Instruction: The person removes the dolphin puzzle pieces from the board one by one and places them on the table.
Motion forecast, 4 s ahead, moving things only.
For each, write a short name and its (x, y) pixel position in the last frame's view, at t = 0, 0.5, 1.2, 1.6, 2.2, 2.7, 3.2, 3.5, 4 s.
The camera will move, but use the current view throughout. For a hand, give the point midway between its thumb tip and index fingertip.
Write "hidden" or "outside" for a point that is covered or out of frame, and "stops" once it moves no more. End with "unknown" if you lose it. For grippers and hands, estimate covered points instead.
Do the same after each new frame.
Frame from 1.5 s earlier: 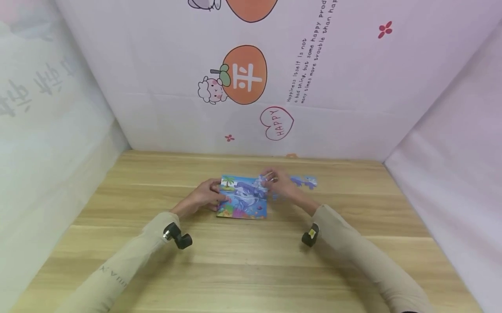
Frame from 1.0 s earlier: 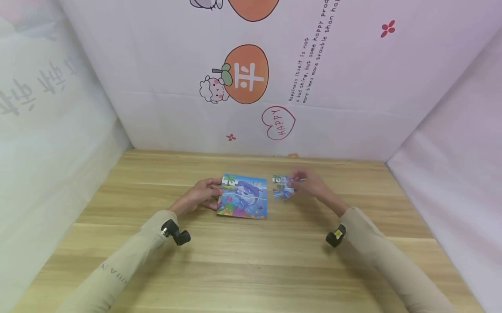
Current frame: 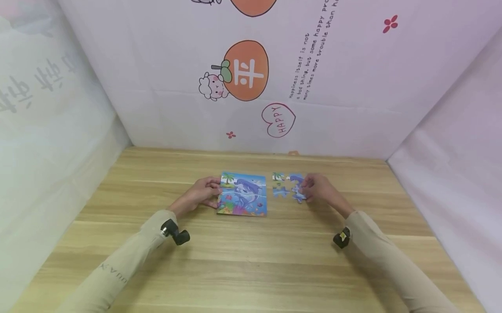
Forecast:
blue dolphin tail edge puzzle piece: (259, 196) (259, 196) (259, 196) (259, 196) (258, 194) (257, 194) (257, 194) (258, 192) (278, 182)
right hand: (307, 190) (307, 189) (273, 191) (259, 195) (259, 200) (261, 205) (262, 204) (262, 195) (281, 180)

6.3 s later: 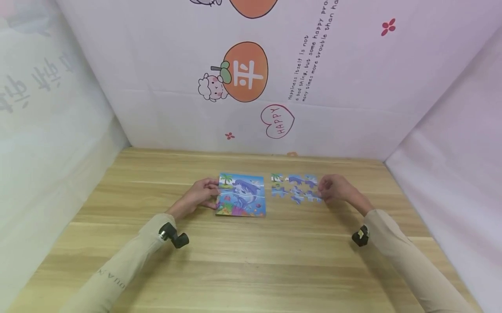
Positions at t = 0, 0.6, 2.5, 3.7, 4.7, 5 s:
green and orange coral corner puzzle piece: (224, 209) (224, 209) (224, 209) (224, 204) (251, 195) (272, 200)
right hand: (325, 193) (290, 193) (257, 203) (230, 202) (258, 190) (277, 198)

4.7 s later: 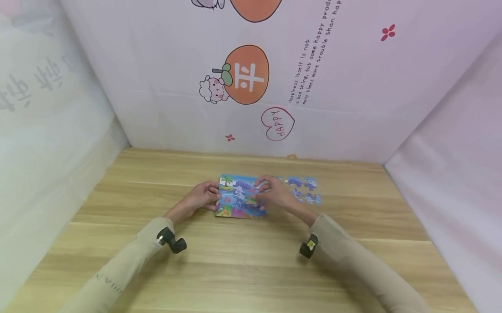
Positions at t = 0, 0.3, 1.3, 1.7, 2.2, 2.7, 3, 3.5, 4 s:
green and orange coral corner puzzle piece: (251, 197) (272, 202) (277, 208) stops
right hand: (258, 192) (277, 200) (284, 208) (285, 205) (279, 196) (245, 203) (241, 208) (243, 215) (244, 209)

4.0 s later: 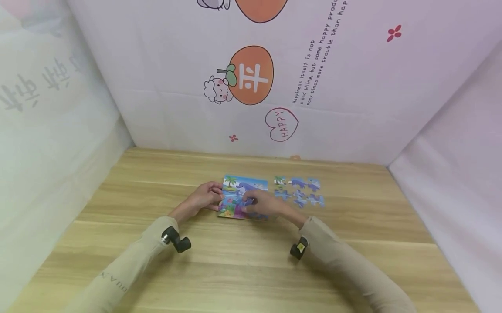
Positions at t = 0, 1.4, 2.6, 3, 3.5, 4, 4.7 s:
pink coral edge puzzle piece: (242, 210) (304, 209) (304, 214) stops
right hand: (248, 209) (314, 212) (315, 211) (308, 202) (280, 195) (257, 208) (258, 211)

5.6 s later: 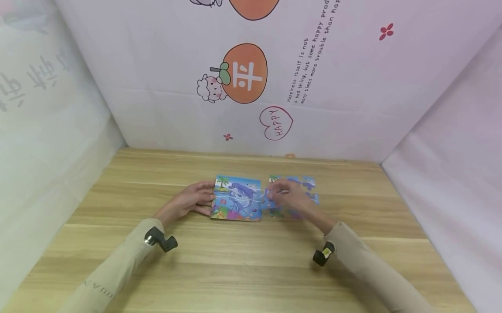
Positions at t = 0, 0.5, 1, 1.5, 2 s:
blue corner puzzle piece with red fish: (267, 201) (305, 199) (319, 205) (320, 214) hidden
right hand: (272, 193) (309, 194) (327, 200) (329, 213) unknown

